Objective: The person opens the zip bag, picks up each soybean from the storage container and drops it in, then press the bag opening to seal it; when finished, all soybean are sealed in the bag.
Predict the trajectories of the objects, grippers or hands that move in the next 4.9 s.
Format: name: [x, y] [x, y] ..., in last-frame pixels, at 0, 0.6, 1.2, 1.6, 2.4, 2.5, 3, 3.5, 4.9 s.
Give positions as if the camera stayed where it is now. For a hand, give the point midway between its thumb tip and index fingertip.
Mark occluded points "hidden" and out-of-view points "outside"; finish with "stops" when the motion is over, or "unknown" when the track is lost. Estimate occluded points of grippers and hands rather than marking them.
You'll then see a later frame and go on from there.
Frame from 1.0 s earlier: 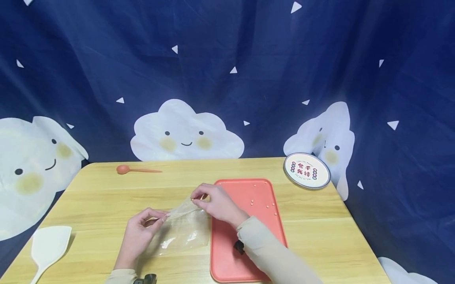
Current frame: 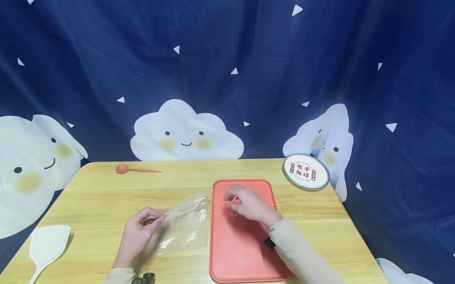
small yellow soybean: [237, 214] [236, 214] [235, 211] [227, 207] [192, 202] hidden hidden hidden hidden
small yellow soybean: [251, 204] [251, 204] [251, 204] [251, 204] [251, 204] [251, 204] hidden hidden [234, 194]
right hand: [224, 204] [234, 217] [236, 216] [227, 210] [189, 203] [188, 204] [211, 193] [246, 201] [230, 196]

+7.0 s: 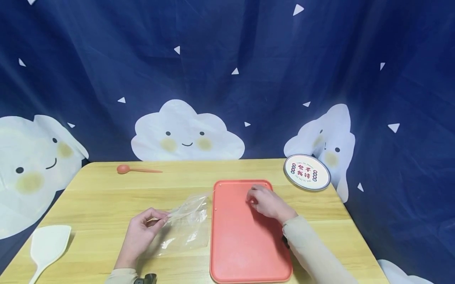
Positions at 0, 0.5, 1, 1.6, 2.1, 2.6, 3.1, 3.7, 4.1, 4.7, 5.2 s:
small yellow soybean: hidden [250, 200] [243, 197] [201, 197] hidden hidden hidden hidden hidden hidden hidden
right hand: [248, 204] [251, 203] [241, 199] [198, 199] [184, 208] [207, 194] [244, 196] [265, 208] stops

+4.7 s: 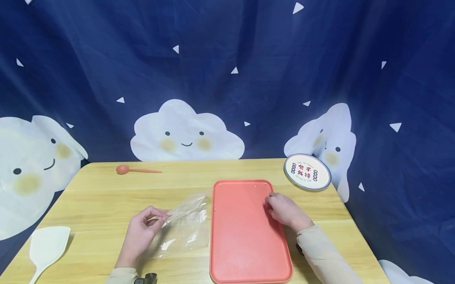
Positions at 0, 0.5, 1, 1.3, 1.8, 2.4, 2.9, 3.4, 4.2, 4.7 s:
small yellow soybean: [267, 206] [266, 206] [241, 197] [218, 197] [189, 201] hidden hidden hidden hidden hidden
small yellow soybean: [276, 215] [276, 215] [276, 215] [276, 215] [276, 215] [276, 215] hidden hidden [266, 209] [234, 196]
right hand: [268, 209] [268, 209] [239, 200] [216, 199] [186, 202] [196, 200] [249, 198] [271, 216] [265, 212] [231, 198]

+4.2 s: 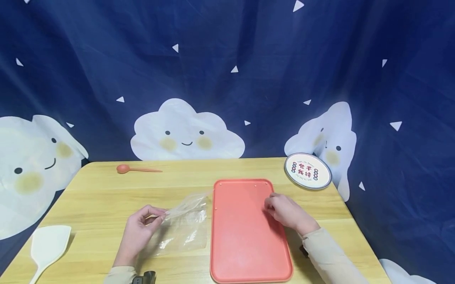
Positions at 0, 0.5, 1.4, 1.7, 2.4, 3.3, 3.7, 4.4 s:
small yellow soybean: [266, 208] [234, 196] [189, 203] hidden hidden hidden hidden hidden
small yellow soybean: [274, 205] [274, 205] [274, 205] [274, 205] hidden hidden [265, 200] [221, 191]
right hand: [265, 211] [231, 198] [187, 204] [199, 197] [263, 195] [269, 202] [265, 202] [218, 194]

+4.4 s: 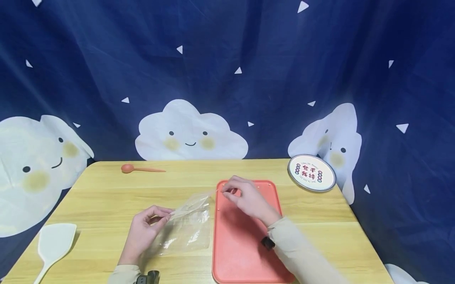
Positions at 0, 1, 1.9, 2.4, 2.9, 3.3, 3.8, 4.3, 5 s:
small yellow soybean: [223, 192] [193, 203] hidden hidden hidden hidden hidden hidden hidden
small yellow soybean: [259, 187] [259, 187] [258, 187] [258, 187] [258, 187] [256, 186] [245, 183] [210, 192] [191, 205]
right hand: [220, 195] [192, 205] [256, 185] [257, 188] [259, 189] [255, 188] [242, 185] [208, 194] [190, 205]

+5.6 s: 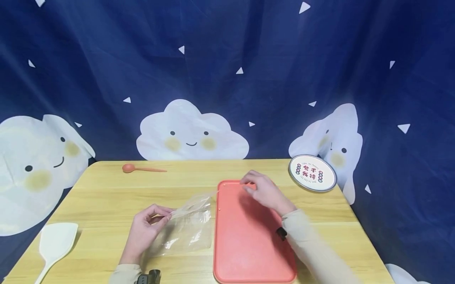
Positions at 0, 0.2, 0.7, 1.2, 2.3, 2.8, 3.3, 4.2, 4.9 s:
small yellow soybean: [269, 185] [269, 185] [269, 184] [267, 183] [228, 191] [197, 199] hidden hidden hidden
right hand: [240, 187] [260, 185] [268, 186] [268, 187] [225, 194] [195, 201] [194, 201] [219, 209] [218, 210]

